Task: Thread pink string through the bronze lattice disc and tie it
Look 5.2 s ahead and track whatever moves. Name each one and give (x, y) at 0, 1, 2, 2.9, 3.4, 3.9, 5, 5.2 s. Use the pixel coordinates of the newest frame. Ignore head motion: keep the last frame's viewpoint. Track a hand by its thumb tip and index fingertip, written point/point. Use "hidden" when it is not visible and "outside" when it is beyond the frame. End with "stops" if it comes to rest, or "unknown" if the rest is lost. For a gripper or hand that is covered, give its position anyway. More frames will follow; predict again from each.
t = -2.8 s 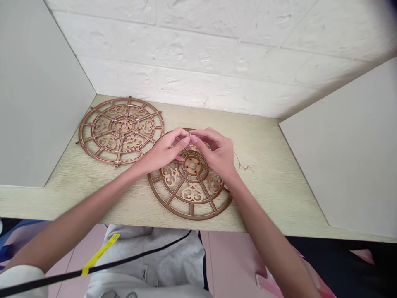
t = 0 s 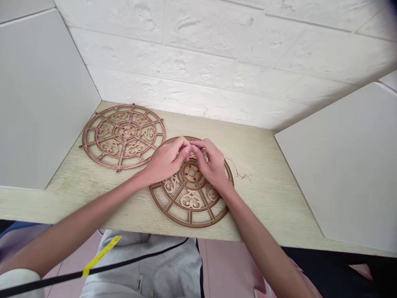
pink string: (231, 161) (232, 161) (232, 161) (235, 163) (237, 162) (239, 161) (232, 168) (235, 165)
left hand: (191, 147)/(188, 154) (189, 148)/(186, 153) (188, 150)/(187, 153) (191, 147)/(190, 150) (192, 147)/(195, 147) (195, 144)/(188, 146) (187, 146)/(185, 149) (188, 143)/(185, 147)
right hand: (193, 148)/(188, 147) (194, 150)/(187, 145) (194, 151)/(187, 146) (199, 141)/(194, 143) (197, 142)/(198, 142) (195, 144)/(193, 146) (189, 153)/(182, 149) (192, 151)/(184, 148)

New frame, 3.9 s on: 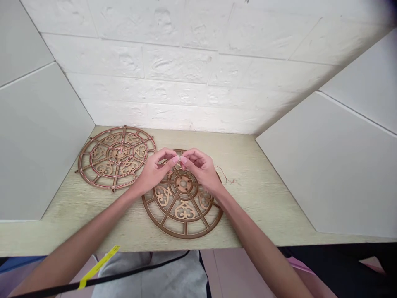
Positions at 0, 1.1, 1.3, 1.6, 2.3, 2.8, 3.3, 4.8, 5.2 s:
bronze lattice disc: (183, 190) (183, 190) (183, 190) (183, 190) (183, 190) (183, 192) (186, 195) (191, 169) (193, 167)
pink string: (221, 170) (215, 177) (217, 174) (220, 172) (221, 169) (223, 171) (228, 179) (233, 196) (231, 196)
left hand: (181, 159)/(177, 160) (174, 162)/(174, 163) (175, 159)/(175, 162) (176, 159)/(175, 162) (176, 158)/(176, 159) (169, 163)/(160, 154) (174, 168)/(163, 161) (168, 152)/(162, 142) (167, 154)/(163, 143)
right hand: (181, 159)/(181, 161) (178, 167)/(171, 164) (180, 165)/(172, 163) (182, 165)/(173, 162) (178, 159)/(177, 161) (181, 157)/(181, 161) (185, 153)/(184, 156) (169, 149)/(166, 153) (172, 149)/(169, 153)

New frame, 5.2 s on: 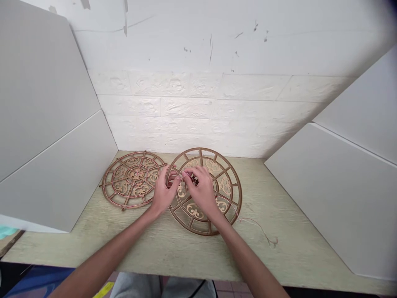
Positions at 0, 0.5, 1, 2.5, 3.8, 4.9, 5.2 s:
bronze lattice disc: (203, 190) (204, 188) (203, 187) (201, 186) stops
pink string: (241, 219) (238, 215) (237, 213) (234, 212) stops
left hand: (180, 176)/(176, 167) (180, 174)/(177, 167) (180, 175)/(177, 167) (179, 175)/(175, 166) (172, 168)/(170, 168) (174, 169)/(168, 170) (176, 169)/(168, 169)
right hand: (184, 172)/(182, 175) (183, 172)/(182, 175) (183, 171)/(181, 174) (181, 171)/(182, 173) (190, 170)/(189, 172) (187, 174)/(189, 175) (187, 174)/(188, 175)

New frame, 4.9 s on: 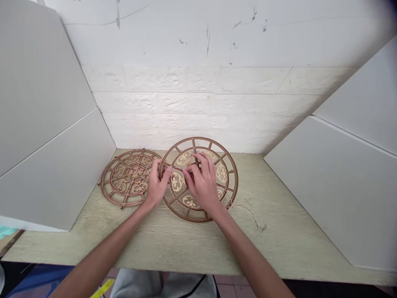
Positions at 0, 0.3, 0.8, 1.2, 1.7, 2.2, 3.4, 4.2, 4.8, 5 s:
bronze lattice disc: (198, 179) (199, 179) (200, 180) (197, 180) (198, 183) (201, 195) (202, 200) stops
pink string: (234, 205) (234, 205) (234, 207) (233, 207) (180, 171) (208, 203) (199, 214) (198, 213) stops
left hand: (172, 166)/(166, 167) (173, 166)/(166, 166) (174, 167)/(167, 166) (173, 166)/(166, 165) (175, 167)/(168, 166) (174, 172)/(176, 165) (178, 172)/(178, 167) stops
right hand: (185, 171)/(187, 172) (185, 171)/(186, 172) (184, 172)/(186, 175) (185, 179)/(182, 173) (187, 175)/(178, 173) (181, 165)/(176, 165) (171, 165)/(170, 168) (177, 165)/(176, 169) (173, 165)/(170, 165) (172, 166)/(171, 166)

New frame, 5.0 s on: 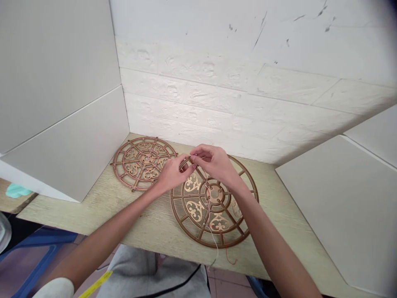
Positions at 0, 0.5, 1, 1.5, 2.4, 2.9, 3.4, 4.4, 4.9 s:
left hand: (195, 166)/(194, 162) (196, 166)/(191, 167) stops
right hand: (192, 157)/(190, 157) (191, 159)/(189, 159) (194, 160)/(192, 162) (203, 162)/(200, 163) (207, 168)/(206, 173) (207, 171)/(205, 175) (208, 171)/(209, 175) (208, 163)/(208, 166) (210, 164)/(210, 165)

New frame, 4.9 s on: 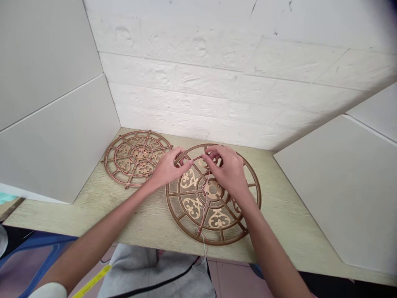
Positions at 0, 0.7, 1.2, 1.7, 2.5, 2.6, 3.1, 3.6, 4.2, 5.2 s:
bronze lattice disc: (213, 192) (212, 191) (212, 190) (212, 191) (201, 185) (200, 186) (201, 184) (200, 185) (201, 188) (201, 193)
pink string: (205, 199) (206, 199) (206, 199) (206, 201) (199, 196) (199, 196) (199, 197) (200, 198) (200, 200) (197, 202)
left hand: (193, 161)/(185, 161) (193, 160)/(185, 160) (193, 160)/(186, 161) (191, 157)/(186, 159) (187, 153)/(181, 153) (190, 159)/(181, 153) (183, 161)/(176, 149) (183, 164)/(174, 149) (188, 164)/(179, 149) (182, 165)/(181, 157)
right hand: (204, 155)/(205, 156) (210, 156)/(207, 157) (211, 158)/(207, 157) (207, 159)/(206, 159) (210, 163)/(210, 166) (209, 165)/(208, 167) (208, 167)/(204, 166) (206, 169)/(203, 167) (202, 171)/(202, 168) (211, 164)/(211, 168)

